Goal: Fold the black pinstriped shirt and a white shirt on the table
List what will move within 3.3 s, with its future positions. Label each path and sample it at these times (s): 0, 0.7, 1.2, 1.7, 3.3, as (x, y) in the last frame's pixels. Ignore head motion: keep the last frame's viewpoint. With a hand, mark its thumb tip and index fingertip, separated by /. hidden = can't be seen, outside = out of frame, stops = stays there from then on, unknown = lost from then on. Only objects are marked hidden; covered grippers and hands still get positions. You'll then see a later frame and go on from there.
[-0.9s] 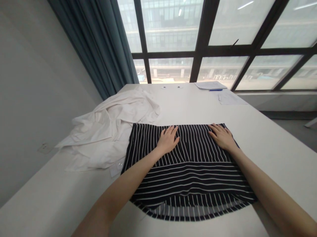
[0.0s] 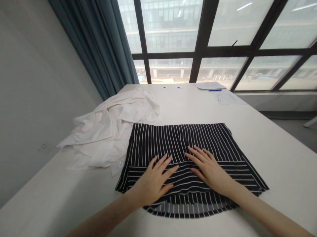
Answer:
black pinstriped shirt: (186, 166) (186, 166) (186, 166) (200, 171) (202, 171)
left hand: (170, 180)/(177, 164) (132, 157)/(133, 149) (132, 159)/(133, 151) (141, 165)/(145, 160) (150, 192)/(153, 161)
right hand: (192, 167)/(185, 153) (241, 156)/(243, 149) (238, 159)/(237, 148) (260, 158)/(256, 154) (254, 156)/(252, 156)

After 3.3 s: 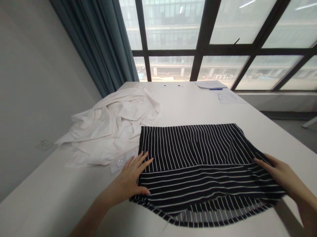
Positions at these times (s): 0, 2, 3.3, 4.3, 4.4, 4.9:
black pinstriped shirt: (202, 170) (169, 174) (180, 164) (179, 164) (179, 164) (179, 175)
left hand: (149, 190)/(152, 160) (151, 129)/(147, 126) (153, 137)/(154, 133) (153, 153)/(156, 143) (161, 157)/(167, 149) (170, 176)/(173, 159)
right hand: (254, 156)/(253, 156) (179, 198)/(168, 187) (208, 180)/(195, 173) (200, 176)/(190, 167) (196, 176)/(186, 167) (191, 191)/(185, 177)

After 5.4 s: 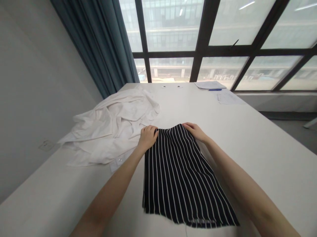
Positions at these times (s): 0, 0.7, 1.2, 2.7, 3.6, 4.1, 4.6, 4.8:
left hand: (157, 131)/(158, 130) (155, 130)/(156, 130) (155, 131)/(156, 131) (168, 137)/(167, 129) (152, 127)/(154, 124) (151, 127)/(154, 125) (152, 129)/(154, 123) (153, 129)/(157, 123)
right hand: (184, 125)/(182, 128) (183, 129)/(183, 131) (182, 125)/(185, 127) (177, 135)/(176, 129) (191, 127)/(190, 126) (195, 124)/(193, 122) (185, 132)/(181, 129) (183, 133)/(181, 128)

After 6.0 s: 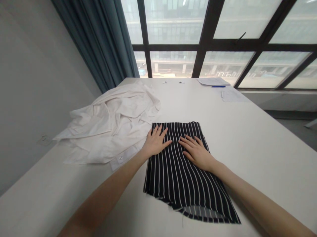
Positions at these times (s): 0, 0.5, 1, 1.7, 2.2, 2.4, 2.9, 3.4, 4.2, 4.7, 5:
black pinstriped shirt: (183, 169) (181, 162) stops
left hand: (171, 141)/(167, 128) (171, 138)/(166, 127) (160, 149)/(162, 138) (154, 165)/(159, 157) (149, 161)/(153, 156) (157, 170)/(164, 163) (165, 184)/(172, 169) (163, 178)/(165, 160) (161, 192)/(178, 203) (162, 193)/(178, 197) (160, 195)/(177, 202)
right hand: (184, 151)/(178, 142) (170, 182)/(164, 163) (168, 193)/(160, 172) (210, 166)/(203, 157) (208, 171)/(200, 166) (208, 175)/(199, 169) (201, 191)/(192, 167) (198, 196)/(187, 177) (203, 178)/(193, 167) (202, 179)/(194, 169) (205, 174)/(196, 167)

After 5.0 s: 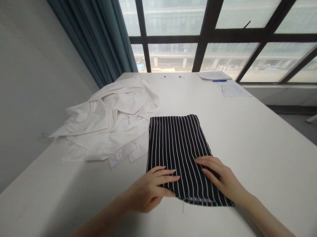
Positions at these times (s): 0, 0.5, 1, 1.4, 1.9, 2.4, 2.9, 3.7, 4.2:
black pinstriped shirt: (180, 158) (180, 158) (180, 158) (181, 158) (180, 158) (181, 159) (181, 159) (181, 172) (180, 171)
left hand: (159, 191)/(175, 198) (165, 189)/(170, 186) (166, 182)/(167, 184) (162, 185)/(168, 184) (164, 182)/(164, 184) (165, 186)/(165, 186) (162, 178)/(167, 178) (183, 197)/(190, 192) (198, 217)/(215, 202)
right hand: (204, 170)/(195, 163) (202, 182)/(194, 169) (198, 200)/(190, 183) (197, 191)/(195, 191) (201, 194)/(199, 195) (200, 179)/(193, 167) (201, 182)/(191, 164) (198, 158)/(191, 149) (189, 136)/(186, 127)

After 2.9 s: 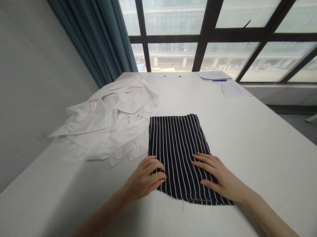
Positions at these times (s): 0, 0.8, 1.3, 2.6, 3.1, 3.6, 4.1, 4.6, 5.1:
black pinstriped shirt: (180, 158) (180, 171) stops
left hand: (162, 177)/(166, 177) (182, 196)/(189, 191) (198, 215)/(214, 201) (160, 138)/(161, 129) (160, 138)/(161, 129) (158, 127)/(155, 115) (162, 126)/(163, 122) (159, 124)/(161, 124) (159, 124)/(160, 124)
right hand: (201, 182)/(191, 163) (198, 158)/(190, 148) (188, 135)/(186, 127) (200, 125)/(198, 122) (196, 128)/(195, 122) (193, 134)/(186, 131) (191, 140)/(183, 137) (190, 132)/(195, 117) (194, 129)/(196, 124)

